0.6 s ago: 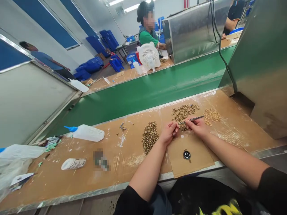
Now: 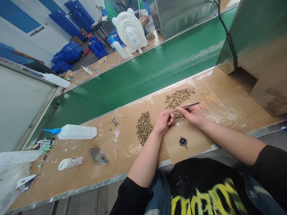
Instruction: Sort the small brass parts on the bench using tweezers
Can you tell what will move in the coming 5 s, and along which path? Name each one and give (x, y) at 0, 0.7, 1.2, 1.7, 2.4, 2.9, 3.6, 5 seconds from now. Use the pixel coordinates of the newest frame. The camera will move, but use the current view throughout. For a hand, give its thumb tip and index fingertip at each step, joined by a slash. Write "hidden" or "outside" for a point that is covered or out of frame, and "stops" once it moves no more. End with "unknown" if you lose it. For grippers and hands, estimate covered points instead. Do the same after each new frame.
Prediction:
metal tweezers: (188, 106) (190, 105) (188, 107) (187, 107) (187, 107) (187, 107) (188, 106) (184, 110)
left hand: (169, 110)/(172, 117) (171, 109)/(173, 115) (171, 108)/(173, 116) (171, 108)/(173, 116) (172, 108)/(173, 116) (171, 108)/(173, 116) (172, 108)/(174, 116) (160, 106)/(168, 102)

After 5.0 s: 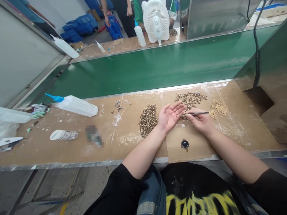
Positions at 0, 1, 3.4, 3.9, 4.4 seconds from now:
metal tweezers: (196, 113) (194, 115) (192, 107) (192, 106) (197, 100)
right hand: (186, 115)/(183, 116) (184, 116)/(181, 116) (179, 111)/(183, 110) (180, 108)/(183, 109) (186, 93)/(188, 104)

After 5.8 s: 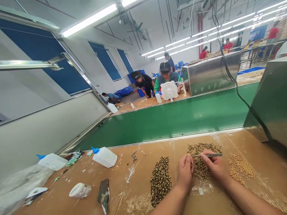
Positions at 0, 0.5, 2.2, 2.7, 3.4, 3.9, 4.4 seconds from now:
left hand: (189, 154)/(192, 165) (191, 156)/(194, 166) (191, 155)/(193, 166) (191, 156)/(193, 166) (193, 154)/(194, 164) (196, 156)/(198, 164) (197, 157)/(199, 163)

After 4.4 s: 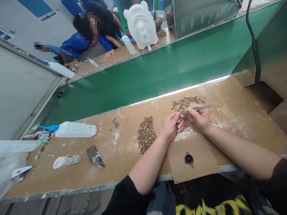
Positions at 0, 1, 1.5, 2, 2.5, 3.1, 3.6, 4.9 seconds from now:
metal tweezers: (197, 109) (197, 109) (199, 110) (198, 109) (197, 108) (198, 107) (197, 106) (204, 143)
left hand: (180, 113)/(182, 118) (179, 113)/(181, 121) (181, 114)/(182, 121) (180, 114)/(182, 119) (181, 113)/(182, 118) (178, 110)/(181, 117) (172, 111)/(176, 113) (176, 113)/(178, 112)
right hand: (189, 109)/(188, 116) (188, 110)/(188, 116) (189, 110)/(190, 119) (188, 109)/(190, 117) (188, 108)/(190, 117) (189, 107)/(191, 118) (189, 106)/(191, 117) (197, 145)/(197, 146)

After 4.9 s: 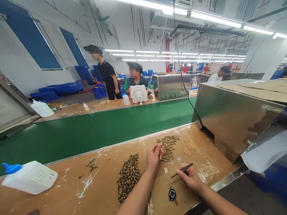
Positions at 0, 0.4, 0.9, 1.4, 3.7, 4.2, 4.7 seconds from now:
metal tweezers: (183, 170) (181, 171) (183, 174) (187, 185) hidden hidden (178, 141)
right hand: (177, 171)/(178, 177) (175, 174)/(177, 179) (176, 175)/(180, 184) (179, 189)/(179, 194) unknown

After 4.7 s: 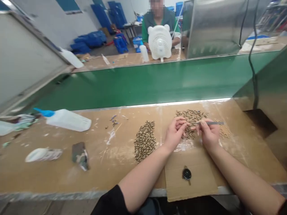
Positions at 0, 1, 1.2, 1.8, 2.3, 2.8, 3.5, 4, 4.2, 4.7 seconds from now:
metal tweezers: (209, 123) (206, 118) (206, 118) (206, 118) (206, 119) (207, 119) (208, 117) (211, 118) (211, 119) (207, 121)
small brass part: (187, 124) (190, 126) (190, 126) (190, 126) (190, 126) (190, 127) (186, 120) (174, 124) (174, 125) hidden
left hand: (187, 123)/(185, 119) (190, 127)/(186, 124) (190, 128)/(187, 124) (189, 128)/(187, 124) (189, 128)/(186, 124) (191, 127)/(183, 124) (185, 123)/(185, 119) (173, 125)/(173, 124) (172, 126)/(171, 123) (150, 120)/(147, 119)
right hand: (201, 120)/(199, 126) (198, 117)/(198, 122) (197, 117)/(199, 124) (198, 117)/(199, 124) (196, 118)/(198, 125) (197, 118)/(198, 125) (204, 113)/(200, 120) (205, 113)/(204, 125) (206, 113)/(204, 125) (202, 118)/(202, 129)

